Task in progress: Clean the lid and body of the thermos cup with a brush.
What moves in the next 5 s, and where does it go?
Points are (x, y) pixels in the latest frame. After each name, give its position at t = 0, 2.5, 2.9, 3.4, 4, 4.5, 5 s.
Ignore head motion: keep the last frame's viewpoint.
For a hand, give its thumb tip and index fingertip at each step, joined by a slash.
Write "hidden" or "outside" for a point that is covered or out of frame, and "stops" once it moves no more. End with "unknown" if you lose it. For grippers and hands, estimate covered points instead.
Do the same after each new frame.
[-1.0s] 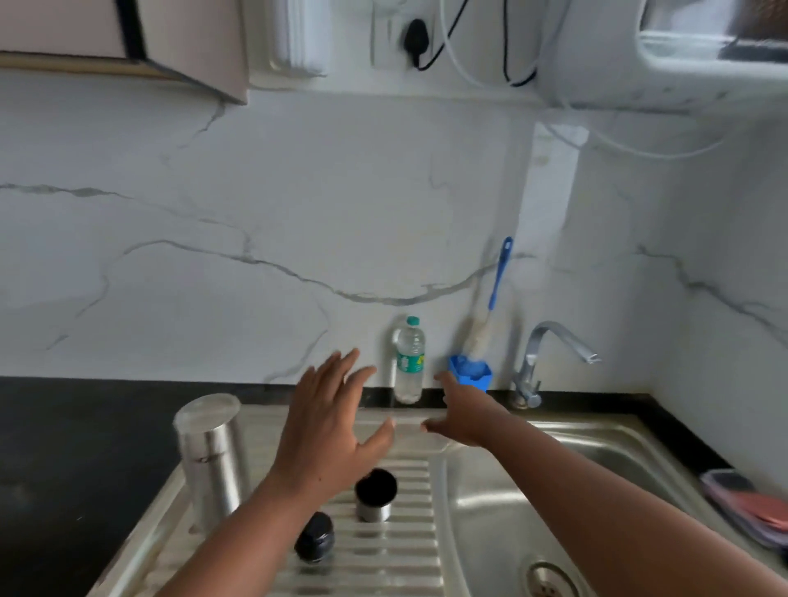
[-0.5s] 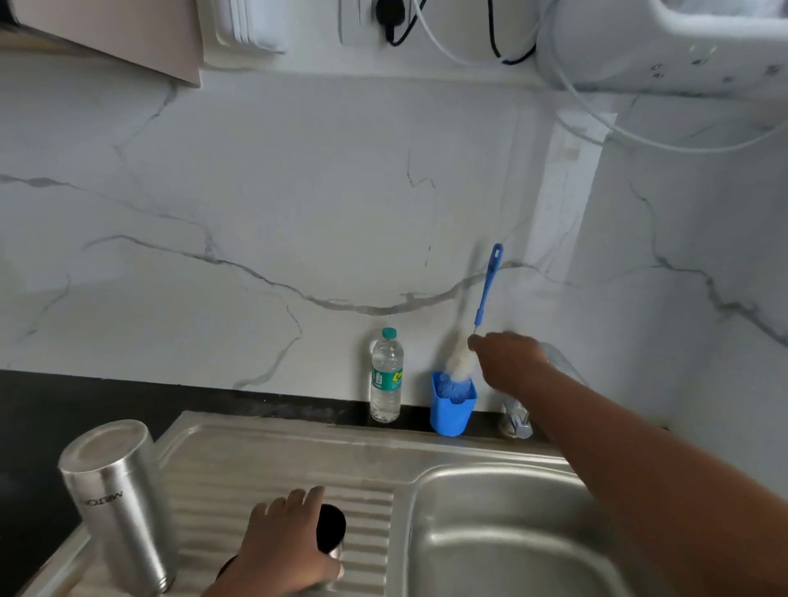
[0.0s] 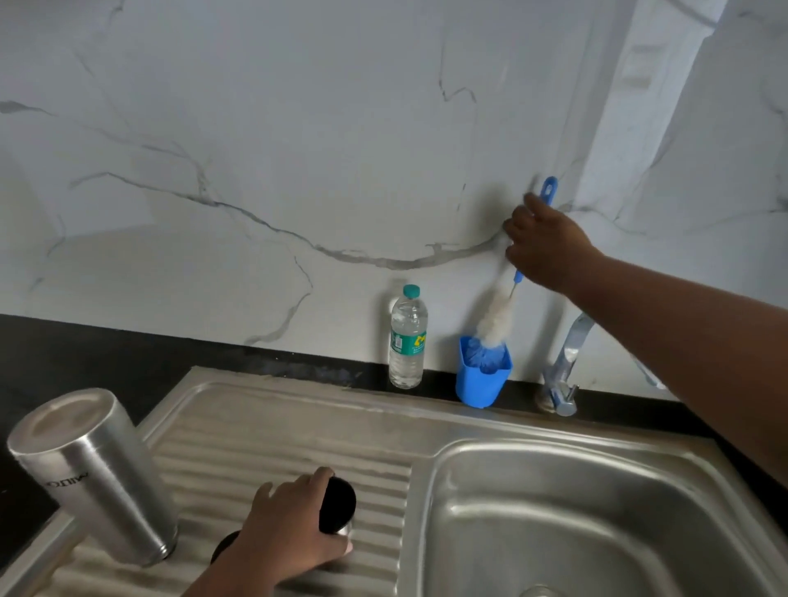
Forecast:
blue and white bottle brush: (506, 299) hidden (726, 568) (717, 543) (746, 571) (764, 587) outside
steel thermos cup lid: (337, 510) (554, 510) (557, 492) (536, 479) (536, 476) (543, 483) (544, 491)
left hand: (351, 540)/(336, 472) (552, 484)/(549, 498) (546, 458)/(551, 474) (523, 437)/(530, 455) (531, 436)/(520, 451) (537, 471)/(536, 466) (526, 428)/(533, 443)

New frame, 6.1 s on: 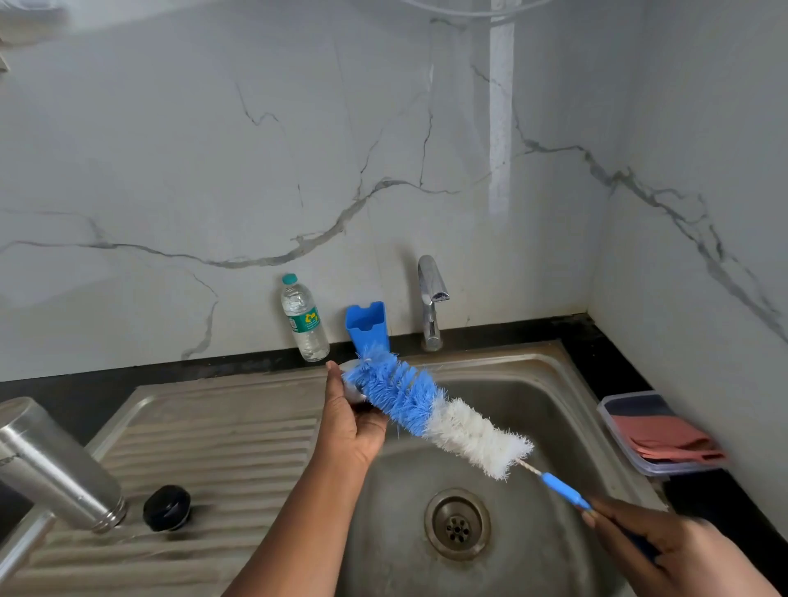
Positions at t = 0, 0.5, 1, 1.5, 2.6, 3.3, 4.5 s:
blue and white bottle brush: (500, 452) (486, 456) (508, 438) (470, 439) (363, 399) (417, 410) (361, 452)
steel thermos cup lid: (351, 383) (352, 390) (354, 398) (344, 434) (267, 371) (307, 373) (204, 429)
left hand: (342, 357)/(372, 366) (356, 365)/(369, 369) (359, 375)/(363, 382) (359, 460)/(372, 403) (288, 337)/(291, 346) (314, 338)/(324, 347) (228, 417)/(203, 397)
right hand: (593, 517)/(580, 524) (581, 564)/(588, 554) (598, 497)/(583, 489) (581, 433)/(556, 427) (443, 417)/(432, 439) (498, 445)/(496, 471) (412, 531)/(447, 524)

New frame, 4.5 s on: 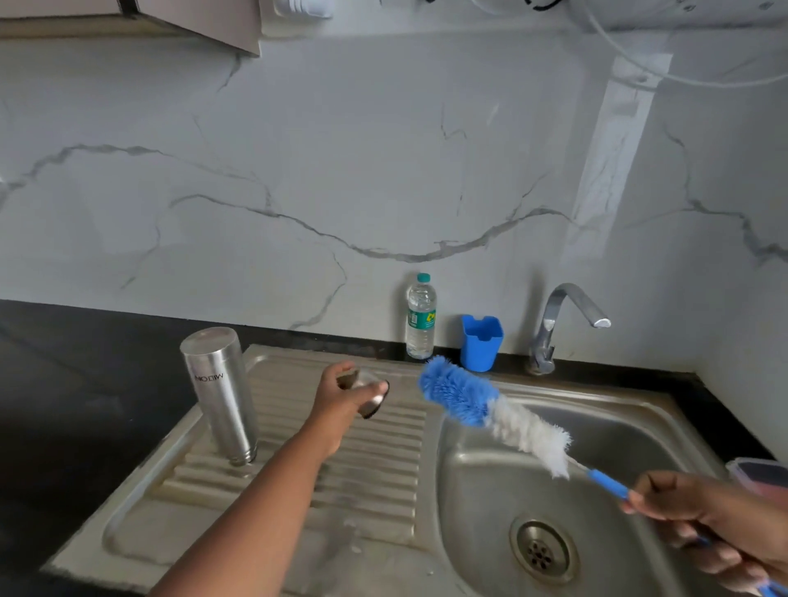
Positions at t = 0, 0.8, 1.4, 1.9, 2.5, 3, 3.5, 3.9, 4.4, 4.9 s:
blue and white bottle brush: (549, 446) (483, 471) (451, 467) (486, 452) (587, 410) (603, 385) (578, 381) (549, 390) (558, 394) (575, 398)
steel thermos cup lid: (368, 393) (368, 450) stops
black thermos stopper: (303, 455) (303, 455) (303, 455) (346, 417) (441, 387) (448, 357) (431, 349) (415, 352) (416, 353) (428, 367)
left hand: (387, 388)/(356, 365) (380, 479)/(377, 405) (334, 478)/(297, 414) (368, 422)/(348, 404) (441, 361)/(449, 359) (435, 353)/(451, 351) (420, 321)/(439, 335) (392, 340)/(428, 341) (398, 330)/(435, 341) (415, 344)/(436, 349)
right hand: (637, 523)/(634, 531) (547, 526)/(549, 516) (513, 510)/(507, 491) (556, 519)/(550, 485) (670, 457)/(681, 457) (673, 428)/(688, 442) (641, 431)/(657, 460) (625, 437)/(622, 455) (628, 441)/(625, 460) (652, 445)/(654, 458)

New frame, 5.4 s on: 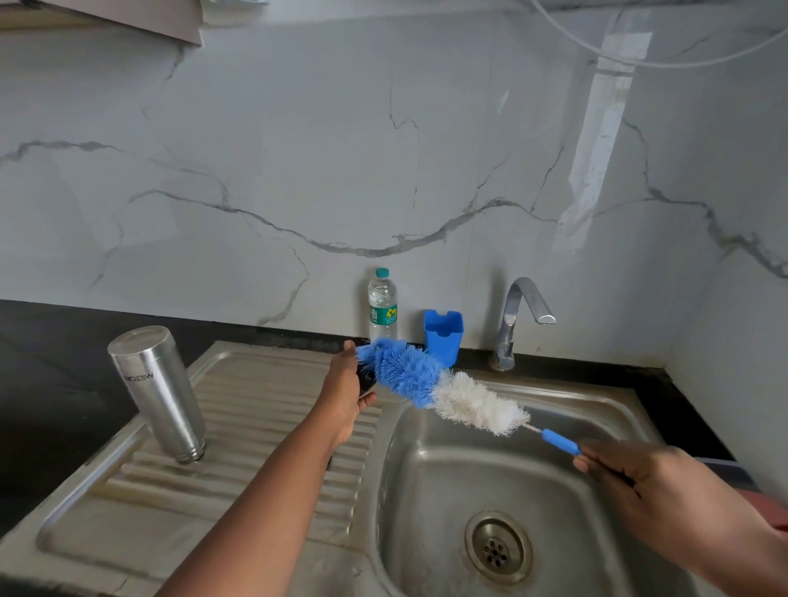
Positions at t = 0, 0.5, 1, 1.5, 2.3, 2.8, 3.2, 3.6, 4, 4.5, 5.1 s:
blue and white bottle brush: (502, 416) (511, 413) (500, 440) (498, 440) (477, 399) (429, 438) (400, 426) (371, 431) (360, 430) (360, 425) (345, 462)
black thermos stopper: (364, 375) (359, 367) (354, 379) (367, 360) (348, 380) (301, 391) (294, 380) (280, 379) (265, 385) (252, 412) (247, 448)
left hand: (351, 341)/(372, 351) (352, 362)/(366, 359) (355, 352)/(368, 367) (368, 341)/(385, 354) (366, 398)/(356, 367) (309, 367)/(317, 375) (292, 362)/(312, 370) (277, 361)/(301, 372) (261, 363)/(290, 375) (271, 416)/(256, 407) (267, 465)/(253, 439)
right hand: (597, 453)/(578, 437) (601, 457)/(579, 442) (581, 474)/(570, 479) (566, 494)/(561, 513) (537, 444)/(547, 469) (483, 494)/(488, 497) (449, 501)/(442, 496) (402, 488)/(422, 501) (413, 494)/(401, 481) (405, 471)/(405, 491) (394, 498)/(403, 515)

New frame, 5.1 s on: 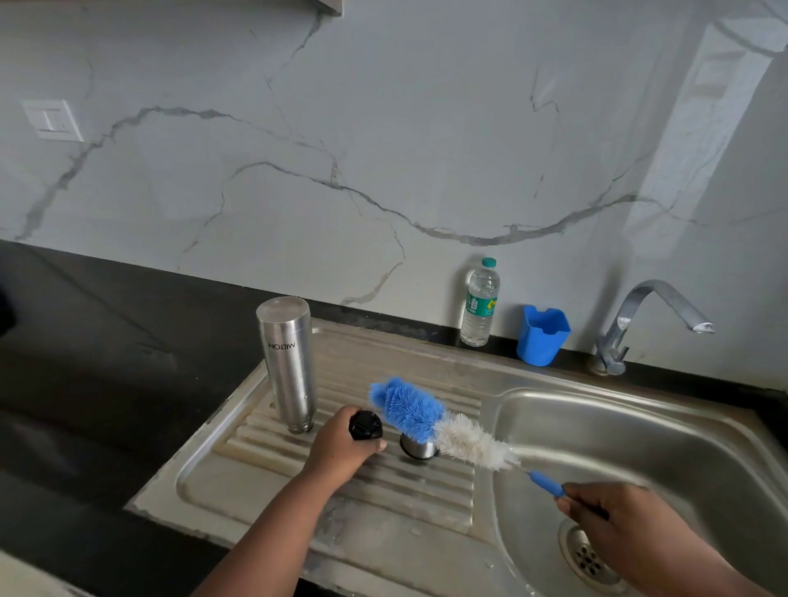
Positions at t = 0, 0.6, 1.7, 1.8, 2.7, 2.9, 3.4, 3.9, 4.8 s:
blue and white bottle brush: (491, 453) (490, 441) (615, 443) (644, 450) outside (765, 467) (638, 390) (585, 391) (588, 366)
steel thermos body: (288, 363) (288, 363) (389, 320) (405, 320) (519, 347) (528, 352) (537, 328) (502, 342) (496, 310)
left hand: (384, 445)/(369, 417) (339, 425)/(303, 416) (399, 294)/(407, 314) (417, 295)/(423, 315) (538, 321)/(532, 349) (553, 331)/(540, 353) (556, 303)/(559, 323) (519, 292)/(519, 340) (500, 277)/(508, 303)
right hand: (556, 497)/(563, 515) (556, 489)/(555, 508) (743, 496)/(697, 512) (782, 499)/(733, 510) outside outside (653, 408)/(661, 436) (615, 415)/(609, 408) (646, 402)/(631, 422)

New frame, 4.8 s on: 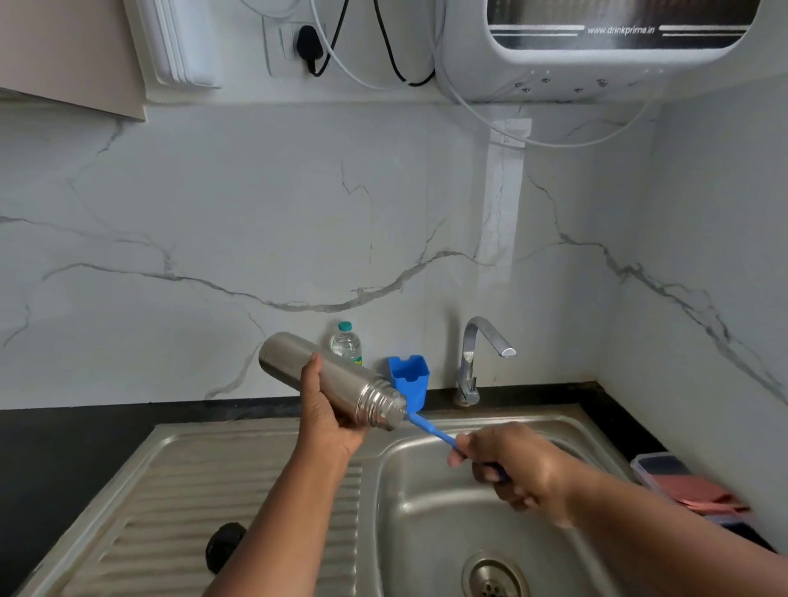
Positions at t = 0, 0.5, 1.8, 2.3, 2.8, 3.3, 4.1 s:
blue and white bottle brush: (410, 417) (471, 425) (470, 416) (484, 416) (487, 410) (467, 421) (468, 436)
steel thermos body: (332, 380) (375, 394) (376, 393) (390, 378) (393, 383) (375, 383) (339, 382)
left hand: (329, 348)/(351, 367) (370, 363)/(377, 377) (348, 359)/(371, 371) (363, 337)/(380, 357) (392, 334)/(403, 371) (381, 359)/(392, 364) (341, 363)/(354, 361)
right hand: (460, 437)/(450, 461) (515, 449)/(534, 470) (554, 460)/(545, 447) (561, 468)/(531, 449) (535, 454)/(539, 439) (523, 454)/(527, 482) (544, 482)/(556, 510)

